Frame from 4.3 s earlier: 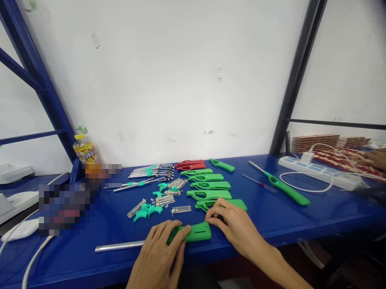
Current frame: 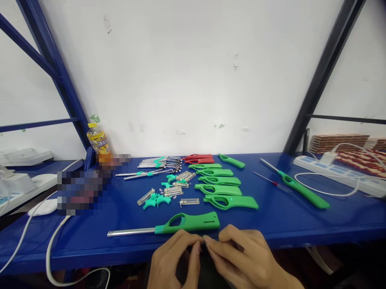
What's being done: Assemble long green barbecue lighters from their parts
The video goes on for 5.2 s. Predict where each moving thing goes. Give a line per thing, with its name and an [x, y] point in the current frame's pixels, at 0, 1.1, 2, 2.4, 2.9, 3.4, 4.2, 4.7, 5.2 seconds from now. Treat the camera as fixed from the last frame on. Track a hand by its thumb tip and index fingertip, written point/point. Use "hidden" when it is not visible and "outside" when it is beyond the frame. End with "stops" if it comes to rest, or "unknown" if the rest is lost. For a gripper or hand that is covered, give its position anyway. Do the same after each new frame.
small red-handled screwdriver: [273, 183] [273, 183] [273, 183] [273, 183] [273, 183] [273, 183] [272, 184] [257, 175] [235, 187]
right hand: [215, 245]/[205, 242] [218, 211]/[217, 220] [210, 210]/[216, 223] [223, 212]/[213, 211] [224, 221]/[216, 226] [225, 218]/[215, 224] [276, 183]/[277, 185] [263, 176]/[265, 173] [237, 176]/[229, 163]

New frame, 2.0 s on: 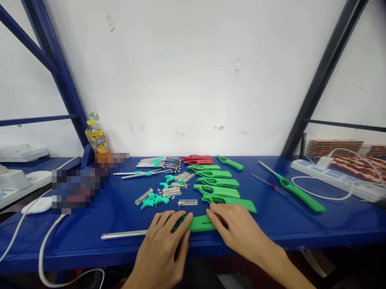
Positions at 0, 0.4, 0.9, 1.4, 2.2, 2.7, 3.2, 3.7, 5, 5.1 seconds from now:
small red-handled screwdriver: [271, 185] [271, 185] [271, 185] [271, 185] [270, 187] [257, 178] [235, 188] [219, 192] stops
right hand: [209, 211]/[214, 224] [222, 214]/[211, 212] [222, 223]/[214, 228] [224, 220]/[213, 226] [274, 185]/[274, 188] [262, 178]/[264, 175] [236, 178]/[228, 165] [219, 184]/[210, 174] [221, 182]/[209, 170] [221, 182]/[205, 171]

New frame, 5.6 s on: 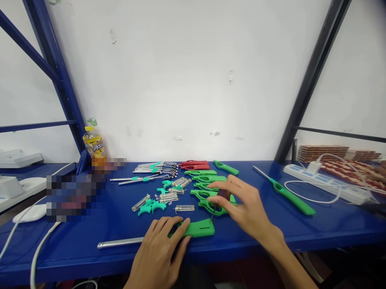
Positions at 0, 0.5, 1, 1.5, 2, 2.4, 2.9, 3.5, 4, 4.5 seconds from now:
small red-handled screwdriver: [218, 201] [216, 203] [215, 205] [216, 205] [215, 201] [216, 202] [215, 202] [214, 202] [214, 199] [243, 170]
right hand: [212, 194]/[207, 186] [220, 194]/[202, 181] [219, 193]/[208, 192] [216, 198]/[211, 196] [219, 190]/[205, 179] [220, 190]/[205, 185] [214, 197]/[208, 188] [213, 198]/[201, 185] [213, 191]/[203, 178] [247, 163]/[246, 161]

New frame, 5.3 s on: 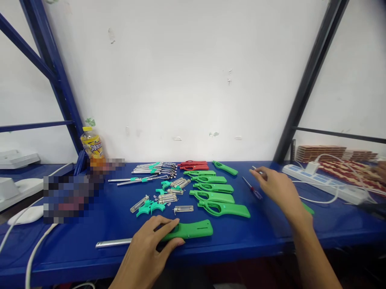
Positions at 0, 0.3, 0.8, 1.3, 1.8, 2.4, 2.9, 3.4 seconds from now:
long green barbecue lighter: [173, 234] [171, 232] [173, 228] [177, 218] [181, 229] [235, 181] [266, 162] [278, 166]
left hand: [183, 236]/[182, 221] [179, 233]/[180, 225] [167, 231]/[180, 218] [155, 225]/[167, 210] [159, 229]/[172, 217] [152, 220]/[160, 214] [155, 220]/[160, 213] [157, 221]/[162, 215]
right hand: [251, 171]/[252, 175] [195, 243]/[187, 216] [189, 230]/[182, 226] [191, 220]/[185, 211] [214, 279]/[186, 263] [232, 191]/[248, 201] [262, 172]/[278, 175] [271, 169]/[271, 170]

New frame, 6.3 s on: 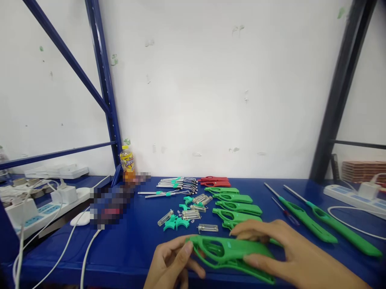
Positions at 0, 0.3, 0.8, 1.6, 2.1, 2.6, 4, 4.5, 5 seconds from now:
green lighter shell cover half: [232, 249] [272, 191] [264, 205] [262, 211] stops
green lighter shell base half: [230, 264] [209, 243] [208, 241] [213, 250] [212, 250] [208, 248] stops
metal nozzle tube with teal collar and wires: [168, 194] [168, 194] [168, 194] [178, 184] [186, 176] [202, 253] [178, 250] [176, 246] [185, 260]
left hand: [195, 238]/[202, 241] [190, 232]/[190, 231] [185, 240]/[189, 240] [183, 250]/[192, 243] [182, 246]/[192, 244] unknown
right hand: [245, 259]/[233, 234] [272, 197]/[272, 191] [257, 196]/[254, 196] unknown

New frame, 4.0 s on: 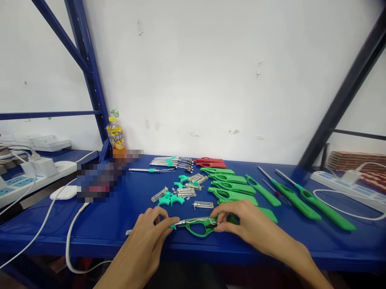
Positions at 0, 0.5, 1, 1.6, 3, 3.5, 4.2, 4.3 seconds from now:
metal nozzle tube with teal collar and wires: [173, 226] [171, 222] [182, 237] [187, 240] [176, 225] [176, 231] [180, 228] [181, 227]
left hand: [167, 227]/[180, 220] [166, 224]/[180, 219] [177, 240]/[193, 232] [178, 242]/[194, 227] [167, 229]/[188, 217] [165, 234]/[187, 226] stops
right hand: [213, 228]/[210, 222] [213, 216]/[211, 208] [204, 235]/[199, 237] [205, 230]/[203, 235] [211, 214]/[209, 215] [209, 224]/[208, 223] [215, 227]/[217, 232] [215, 227]/[217, 232]

